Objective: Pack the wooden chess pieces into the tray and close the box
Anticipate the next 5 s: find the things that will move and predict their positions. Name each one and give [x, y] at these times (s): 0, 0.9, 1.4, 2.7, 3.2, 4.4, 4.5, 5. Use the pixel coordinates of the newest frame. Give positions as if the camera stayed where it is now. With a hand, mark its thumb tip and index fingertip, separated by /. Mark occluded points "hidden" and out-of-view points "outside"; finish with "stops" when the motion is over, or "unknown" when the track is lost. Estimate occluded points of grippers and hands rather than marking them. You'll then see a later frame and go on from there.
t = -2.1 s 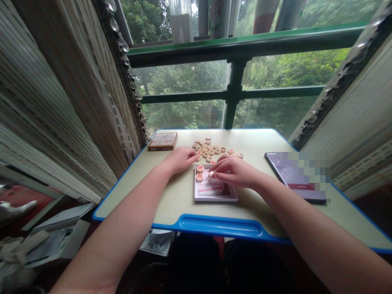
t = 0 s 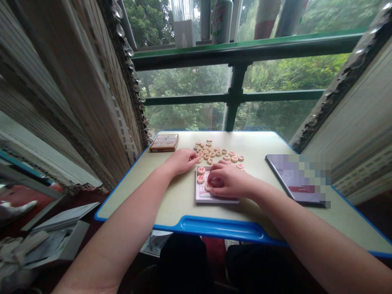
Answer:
round wooden chess piece with red character: [209, 187] [201, 177] stops
right hand: [209, 190]/[212, 186] [202, 180]/[204, 176] [204, 178]/[205, 177] [205, 173]/[205, 173] [222, 154]/[223, 160] [232, 154]/[230, 158] [235, 154]/[231, 157] [242, 153]/[238, 152]

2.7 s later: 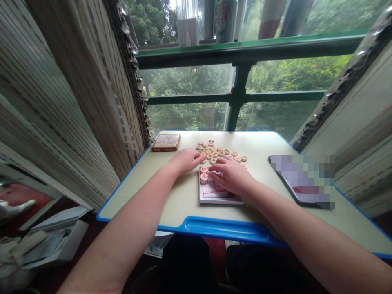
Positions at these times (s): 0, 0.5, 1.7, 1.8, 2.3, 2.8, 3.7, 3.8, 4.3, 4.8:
right hand: [209, 173]/[209, 173] [226, 155]/[227, 160] [235, 154]/[233, 158] [238, 154]/[234, 157] [246, 153]/[242, 152] [240, 155]/[235, 155] [226, 162]/[221, 163] [224, 163]/[220, 165] [227, 163]/[221, 166] [225, 164]/[216, 166]

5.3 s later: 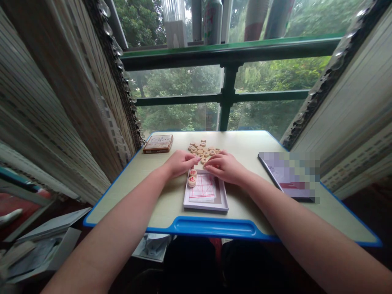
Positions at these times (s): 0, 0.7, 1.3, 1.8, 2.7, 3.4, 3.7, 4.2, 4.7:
round wooden chess piece with red character: [206, 167] [206, 169] [206, 169] [208, 170] [206, 178] [206, 178] [205, 175] [205, 176] [202, 187]
right hand: [206, 168]/[205, 169] [205, 170]/[204, 169] [206, 175]/[204, 171] [206, 175]/[204, 166] [217, 172]/[212, 172] [215, 166]/[213, 168] [207, 173]/[207, 171] [206, 179]/[205, 177] [207, 187]/[208, 185]

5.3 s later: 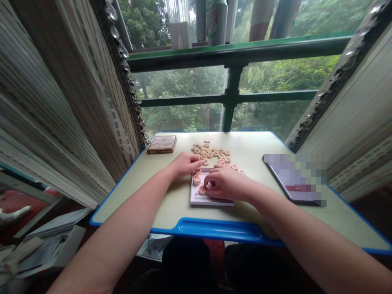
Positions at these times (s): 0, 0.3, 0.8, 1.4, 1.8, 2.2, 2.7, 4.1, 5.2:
left hand: [205, 162]/[196, 169] [205, 163]/[198, 169] [205, 163]/[197, 169] [205, 164]/[198, 170] [205, 164]/[197, 170] [206, 164]/[197, 171] [206, 164]/[197, 171] [188, 161]/[201, 158] [187, 160]/[200, 158]
right hand: [208, 190]/[208, 190] [205, 192]/[200, 189] [205, 196]/[206, 192] [204, 194]/[203, 192] [198, 193]/[200, 191] [198, 191]/[197, 191] [198, 191]/[201, 186] [229, 162]/[223, 163] [229, 159]/[221, 160]

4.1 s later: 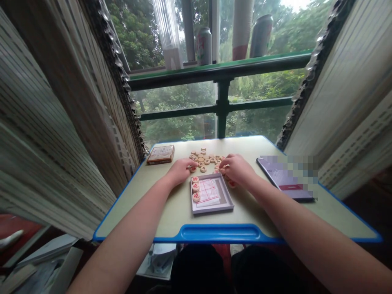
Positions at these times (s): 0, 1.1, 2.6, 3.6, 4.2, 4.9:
left hand: [186, 170]/[198, 166] [185, 169]/[197, 166] [187, 171]/[198, 170] [189, 170]/[200, 168] [188, 171]/[198, 170] [199, 161]/[204, 160]
right hand: [225, 168]/[219, 169] [225, 165]/[217, 167] [235, 160]/[230, 156] [222, 157]/[219, 159] [226, 155]/[222, 161] [220, 154]/[216, 153]

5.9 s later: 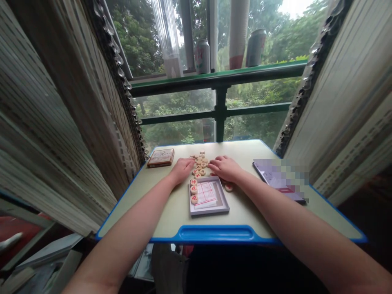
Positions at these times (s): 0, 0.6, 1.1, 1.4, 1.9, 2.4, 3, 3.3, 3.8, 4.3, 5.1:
left hand: [194, 161]/[197, 163] [193, 159]/[197, 157] [195, 162]/[199, 160] [198, 160]/[198, 165] [196, 163]/[199, 160] [187, 165]/[197, 162] [197, 159]/[199, 158] [199, 160]/[201, 159] [202, 162]/[205, 162] stops
right hand: [209, 165]/[210, 164] [210, 166]/[210, 167] [216, 164]/[212, 164] [219, 163]/[215, 164] [217, 163]/[212, 163] [216, 165]/[213, 166] [206, 162]/[205, 164] [205, 165]/[205, 165] [205, 164]/[207, 169] [209, 159]/[211, 167] [210, 161]/[213, 166]

